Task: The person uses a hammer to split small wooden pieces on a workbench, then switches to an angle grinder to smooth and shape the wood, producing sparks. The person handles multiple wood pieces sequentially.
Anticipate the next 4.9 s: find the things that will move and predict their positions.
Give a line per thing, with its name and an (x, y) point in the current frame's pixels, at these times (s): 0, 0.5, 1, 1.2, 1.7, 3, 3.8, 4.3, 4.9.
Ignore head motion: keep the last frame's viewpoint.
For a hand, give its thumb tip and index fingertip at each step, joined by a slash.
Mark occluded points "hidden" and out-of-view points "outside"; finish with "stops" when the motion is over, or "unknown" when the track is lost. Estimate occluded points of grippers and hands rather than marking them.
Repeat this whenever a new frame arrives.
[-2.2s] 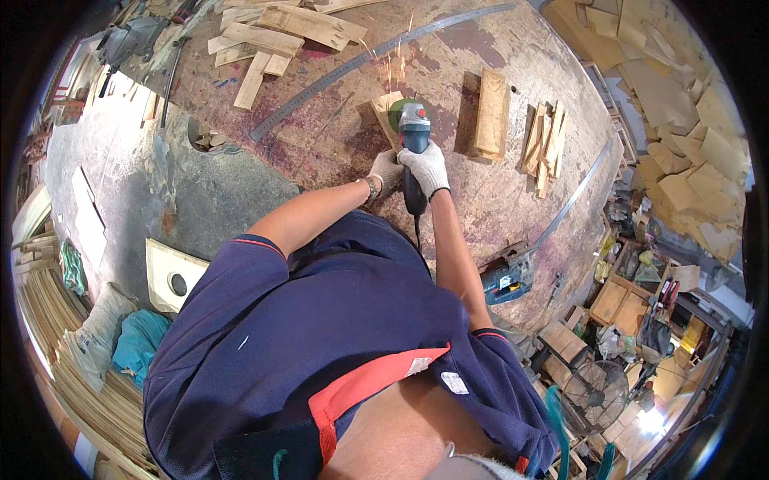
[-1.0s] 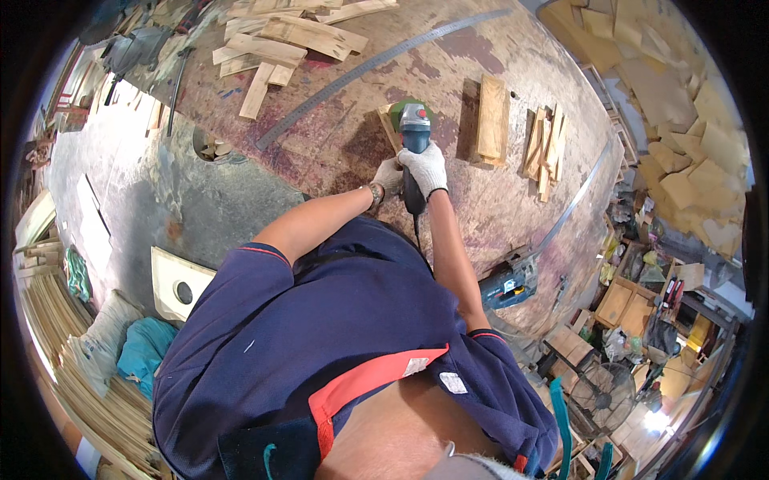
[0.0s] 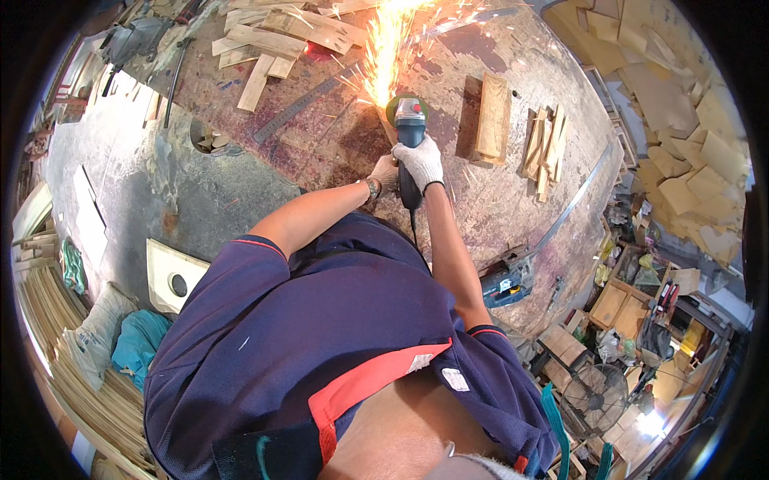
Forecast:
angle grinder with green disc: (411, 128) (409, 129) (421, 132) (458, 147) (463, 197) (442, 172) stops
left hand: (414, 166)/(412, 166) (411, 167)/(411, 167) (410, 163)/(409, 160) (408, 164)/(407, 164) (377, 149)/(388, 120) (385, 142)/(393, 115) (388, 138)/(392, 116) (381, 143)/(391, 115) (378, 149)/(392, 113)
right hand: (398, 148)/(408, 142) (396, 148)/(406, 141) (404, 149)/(415, 140) (437, 162)/(448, 154) (442, 212)/(454, 204) (422, 191)/(437, 180) stops

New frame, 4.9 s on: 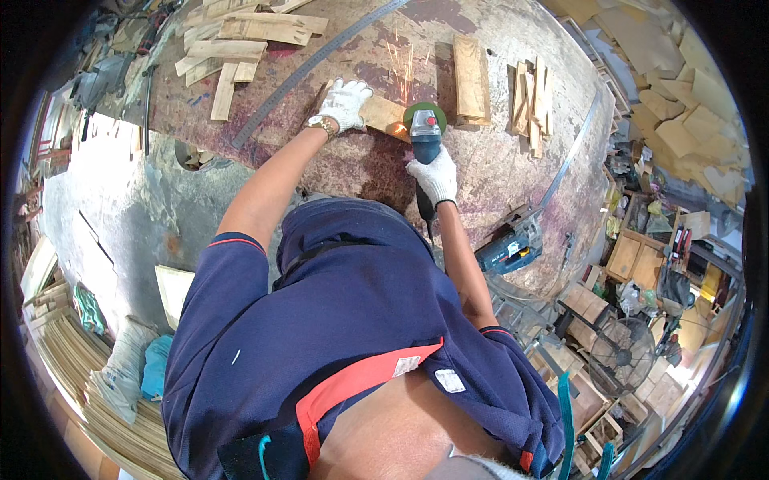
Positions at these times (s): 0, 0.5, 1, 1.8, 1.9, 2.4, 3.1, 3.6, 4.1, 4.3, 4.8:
angle grinder with green disc: (425, 142) (435, 145) (462, 170) (446, 167) (446, 167) (446, 169) (436, 152) stops
left hand: (361, 131)/(368, 93) (361, 126)/(366, 95) (360, 91)/(353, 83) (349, 129)/(337, 110) (344, 131)/(336, 107) (341, 139)/(337, 106) (343, 146)/(338, 112) stops
right hand: (412, 164)/(428, 149) (420, 167)/(433, 157) (439, 189)/(454, 180) (430, 186)/(440, 175) (430, 185)/(441, 176) (428, 188)/(442, 179) (419, 172)/(431, 163) stops

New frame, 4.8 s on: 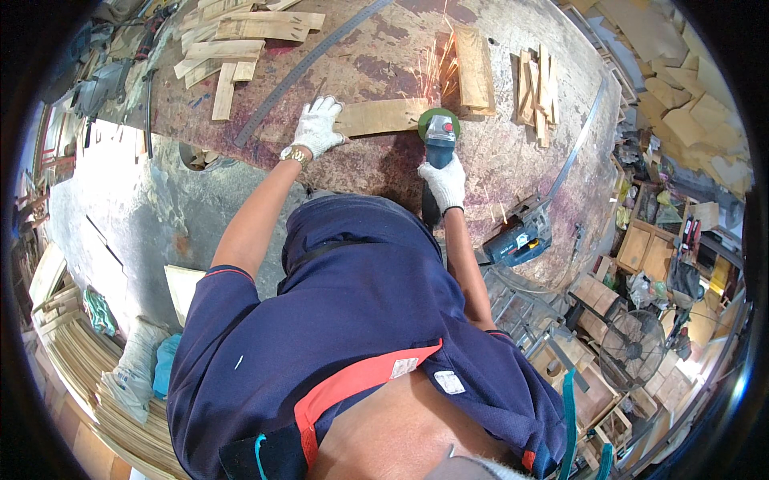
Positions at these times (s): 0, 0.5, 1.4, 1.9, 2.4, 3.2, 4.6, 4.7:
angle grinder with green disc: (440, 145) (437, 145) (440, 144) (439, 143) (437, 143) (457, 154) (475, 204) (475, 205)
wide short wooden plank: (377, 116) (377, 116) (376, 119) (375, 118) (376, 118) (385, 118) (382, 141) (382, 138)
left hand: (347, 142)/(340, 108) (344, 139)/(339, 106) (345, 141)/(341, 106) (344, 140)/(341, 105) (343, 138)/(340, 107) (356, 146)/(347, 101) (409, 127)/(422, 130) (409, 125)/(421, 129)
right hand: (422, 165)/(434, 156) (421, 165)/(436, 154) (425, 166)/(439, 153) (424, 165)/(436, 153) (421, 164)/(434, 151) (438, 177)/(453, 163) (453, 217)/(468, 209) (453, 218)/(468, 210)

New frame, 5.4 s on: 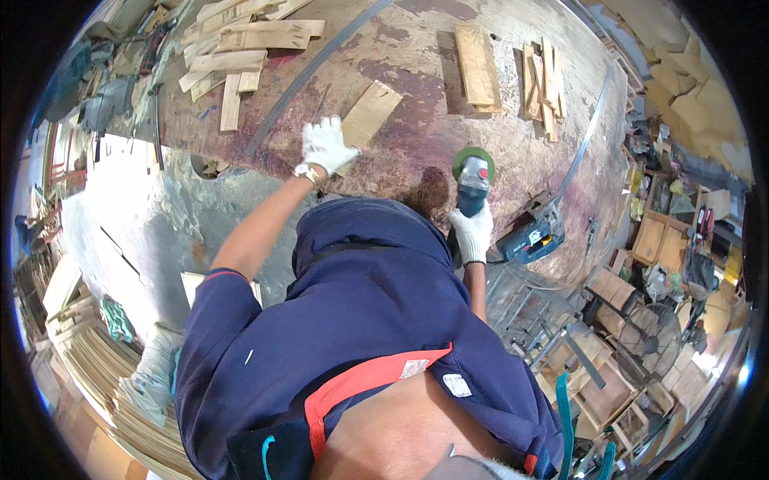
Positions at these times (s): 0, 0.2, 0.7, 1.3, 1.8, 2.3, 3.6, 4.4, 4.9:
angle grinder with green disc: (472, 191) (453, 167) (408, 118) (403, 120) (401, 120) (402, 119) (399, 113) (510, 207) (504, 211)
wide short wooden plank: (364, 122) (376, 133) (378, 125) (379, 125) (377, 125) (379, 125) hidden (465, 71) (488, 64)
left hand: (363, 152)/(333, 123) (379, 167)/(342, 130) (390, 173)/(352, 129) stops
right hand: (454, 210)/(467, 199) (441, 190)/(451, 176) (396, 142)/(408, 134) (388, 142)/(399, 135) (387, 142)/(396, 136) (386, 142)/(397, 136) (385, 133)/(396, 126) (482, 207)/(492, 206) (481, 220)/(493, 214)

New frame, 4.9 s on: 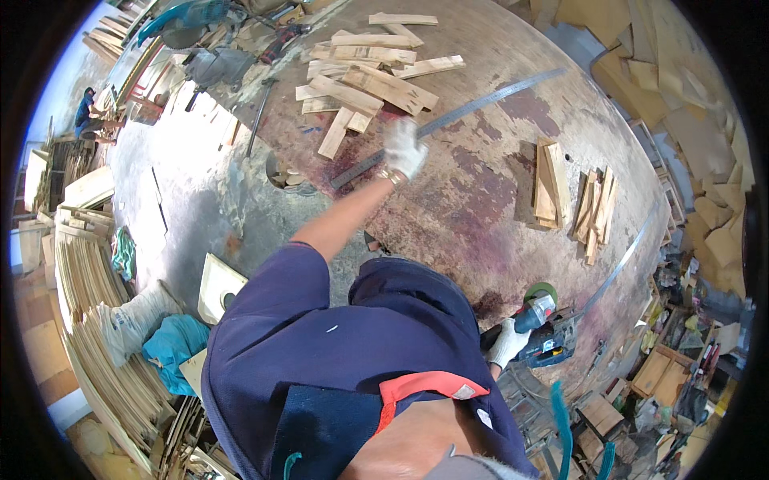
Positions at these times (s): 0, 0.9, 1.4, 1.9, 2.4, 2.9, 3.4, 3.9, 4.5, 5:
angle grinder with green disc: (530, 317) (528, 300) (522, 289) (494, 240) (483, 229) (479, 226) (479, 228) (476, 224) (556, 290) (555, 308)
narrow pale wooden slat: (346, 95) (329, 93) (422, 187) (446, 222) (449, 224) (447, 225) (450, 224) (450, 225) (501, 240) (525, 263)
left hand: (427, 144)/(419, 123) (336, 102)/(323, 104) (415, 191)/(420, 200) (439, 248)/(434, 248) (439, 252)/(436, 255) (438, 256)/(432, 259) (441, 255)/(446, 252) (440, 256)/(443, 252) (490, 266)/(477, 251) (434, 159)/(423, 149)
right hand: (508, 319)/(520, 316) (504, 305)/(516, 301) (501, 298)/(513, 293) (480, 260)/(486, 257) (468, 247)/(474, 244) (465, 246)/(472, 243) (463, 247)/(469, 244) (462, 244)/(469, 242) (535, 294)/(542, 289) (534, 313)/(541, 309)

